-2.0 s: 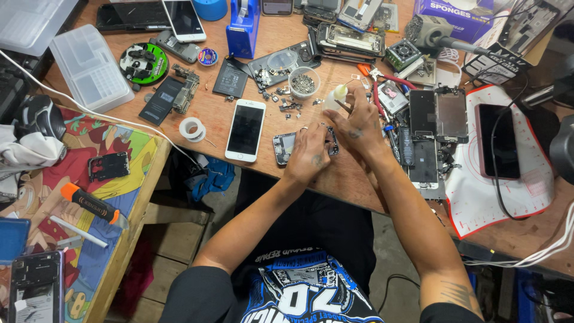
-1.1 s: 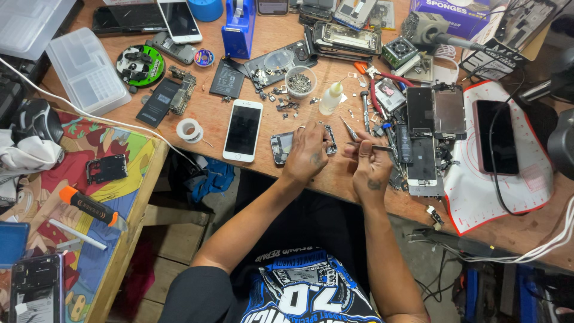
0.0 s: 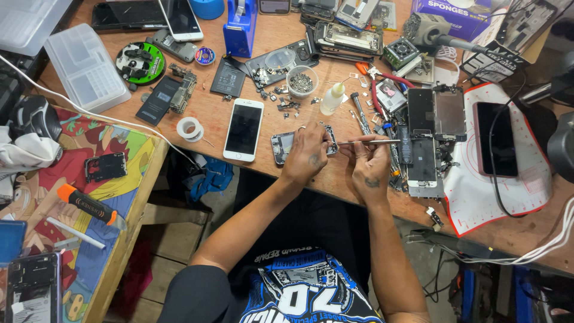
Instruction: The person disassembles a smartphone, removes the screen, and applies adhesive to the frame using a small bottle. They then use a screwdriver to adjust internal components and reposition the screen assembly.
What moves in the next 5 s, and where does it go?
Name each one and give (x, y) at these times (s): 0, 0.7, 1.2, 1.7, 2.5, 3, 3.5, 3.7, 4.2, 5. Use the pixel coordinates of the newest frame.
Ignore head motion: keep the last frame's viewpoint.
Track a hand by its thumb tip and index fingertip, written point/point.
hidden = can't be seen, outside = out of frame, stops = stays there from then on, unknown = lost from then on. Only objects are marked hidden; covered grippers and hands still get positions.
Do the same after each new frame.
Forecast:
metal tweezers: (369, 142) (362, 141) (359, 140) (362, 133) (366, 138) (362, 137) (366, 156) (366, 153) (359, 136) (364, 132)
right hand: (356, 140)/(357, 139) (351, 142)/(353, 139) (349, 141)/(351, 139) (351, 138)/(353, 135) (354, 140)/(355, 139) (349, 140)/(355, 139) (351, 153)/(358, 154) (351, 148)/(356, 149) (343, 144)/(349, 141) (351, 138)/(355, 136)

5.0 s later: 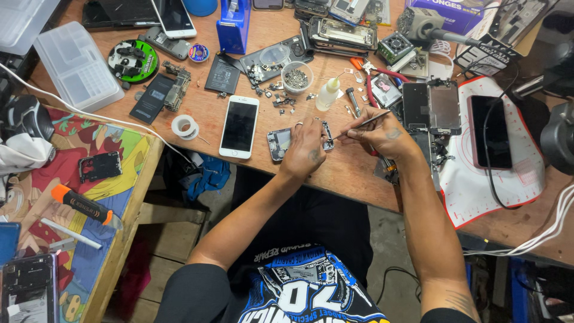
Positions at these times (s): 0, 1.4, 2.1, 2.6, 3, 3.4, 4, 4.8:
metal tweezers: (362, 125) (363, 125) (364, 125) (364, 137) (363, 144) (365, 143) (364, 152) (371, 95)
right hand: (350, 132)/(354, 129) (350, 133)/(354, 130) (352, 132)/(355, 130) (346, 146)/(350, 141) (347, 148)/(353, 145) (350, 145)/(356, 142) (346, 153)/(353, 149) (373, 109)/(366, 105)

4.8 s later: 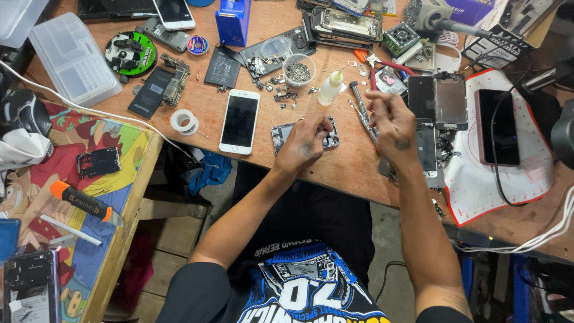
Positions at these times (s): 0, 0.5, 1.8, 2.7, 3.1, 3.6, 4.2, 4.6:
metal tweezers: (373, 88) (354, 79) (353, 88) (347, 75) stops
silver precision screwdriver with red cap: (367, 125) (367, 125) (367, 125) (367, 125) (369, 123) (361, 111) (348, 107) (348, 107)
left hand: (326, 130)/(330, 127) (326, 132)/(328, 122) (305, 160)/(294, 125) (295, 137)/(298, 129) (296, 138)/(301, 128) (297, 125)/(297, 116) stops
right hand: (375, 102)/(368, 98) (321, 95)/(327, 77) (324, 109)/(347, 82) (368, 120)/(381, 116) (376, 138)/(387, 140) (365, 117)/(371, 111) (346, 113)/(359, 95) (344, 111)/(357, 93)

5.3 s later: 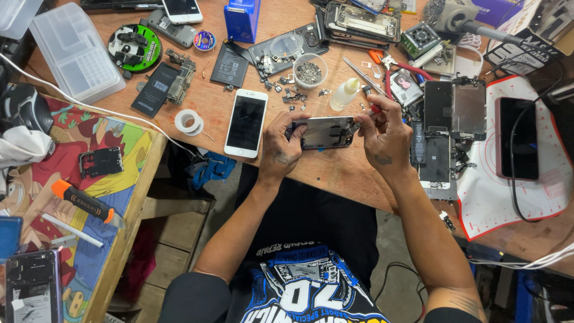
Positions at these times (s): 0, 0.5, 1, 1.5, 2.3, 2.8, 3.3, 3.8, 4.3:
silver precision screwdriver with red cap: (368, 118) (365, 117) (353, 119) (355, 117) (357, 120) (359, 118) (365, 115) (367, 115) (369, 113)
left hand: (307, 126)/(310, 116) (307, 127)/(311, 117) (307, 125)/(310, 116) (306, 125)/(310, 115) (307, 125)/(311, 115) (308, 126)/(313, 117) (309, 127)/(312, 117) (313, 139)/(315, 125) (333, 133)/(330, 133)
right hand: (357, 115)/(371, 97) (353, 114)/(369, 93) (345, 122)/(354, 94) (349, 124)/(358, 92) (349, 124)/(361, 93) (349, 125)/(364, 93) (361, 120)/(376, 88) (368, 114)/(390, 89) (371, 113)/(395, 91)

